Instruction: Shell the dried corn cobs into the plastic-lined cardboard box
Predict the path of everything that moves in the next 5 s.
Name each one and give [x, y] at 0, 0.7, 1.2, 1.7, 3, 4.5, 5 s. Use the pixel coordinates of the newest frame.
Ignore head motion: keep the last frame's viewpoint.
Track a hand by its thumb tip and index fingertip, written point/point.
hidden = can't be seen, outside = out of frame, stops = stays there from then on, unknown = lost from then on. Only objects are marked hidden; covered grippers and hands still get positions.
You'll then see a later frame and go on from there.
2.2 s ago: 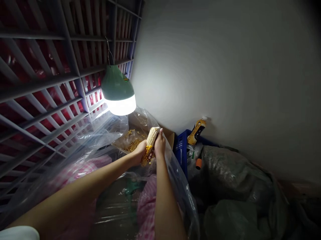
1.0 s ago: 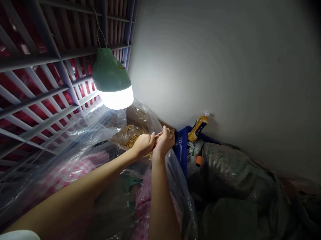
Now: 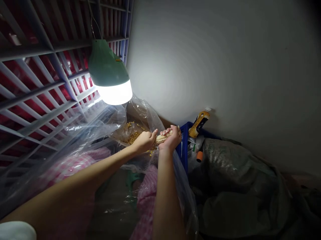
left hand: [158, 132]/[152, 144] [153, 131]/[151, 143] [149, 122]/[145, 129] unknown
right hand: [172, 126]/[173, 130] [165, 128]/[166, 133] [171, 127]/[172, 130] [177, 128]/[178, 131] [185, 130]/[184, 136] [184, 130]/[182, 136] [185, 128]/[182, 133]

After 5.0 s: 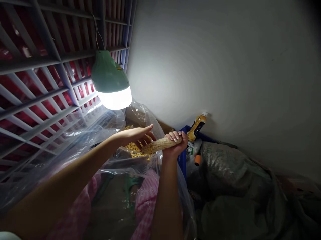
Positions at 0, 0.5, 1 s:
mostly shelled corn cob: [161, 144] [163, 147] [164, 138]
left hand: [156, 127]/[156, 143] [161, 150]/[161, 157] [157, 137]/[155, 147]
right hand: [182, 133]/[180, 137] [187, 135]/[185, 138] [184, 129]/[174, 130]

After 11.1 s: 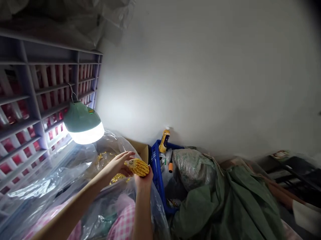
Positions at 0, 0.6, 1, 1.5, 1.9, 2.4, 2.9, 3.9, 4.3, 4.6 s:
full yellow corn cob: [138, 167] [128, 155] [129, 157] [128, 158] [124, 158] [123, 159] [121, 158] stops
left hand: [133, 152]/[135, 152] [129, 144]/[119, 138] [128, 143]/[125, 140] [130, 145]/[130, 146] [127, 143]/[122, 144] [127, 143]/[122, 143] [128, 144]/[122, 146] [124, 143]/[118, 144] stops
right hand: [149, 161]/[144, 159] [140, 171]/[137, 157] [138, 170]/[133, 161] [136, 169]/[130, 164] [134, 172]/[129, 166] [131, 171]/[127, 167] [126, 174]/[123, 170] [123, 170]/[123, 167] [122, 167]/[121, 166] [124, 169]/[122, 167]

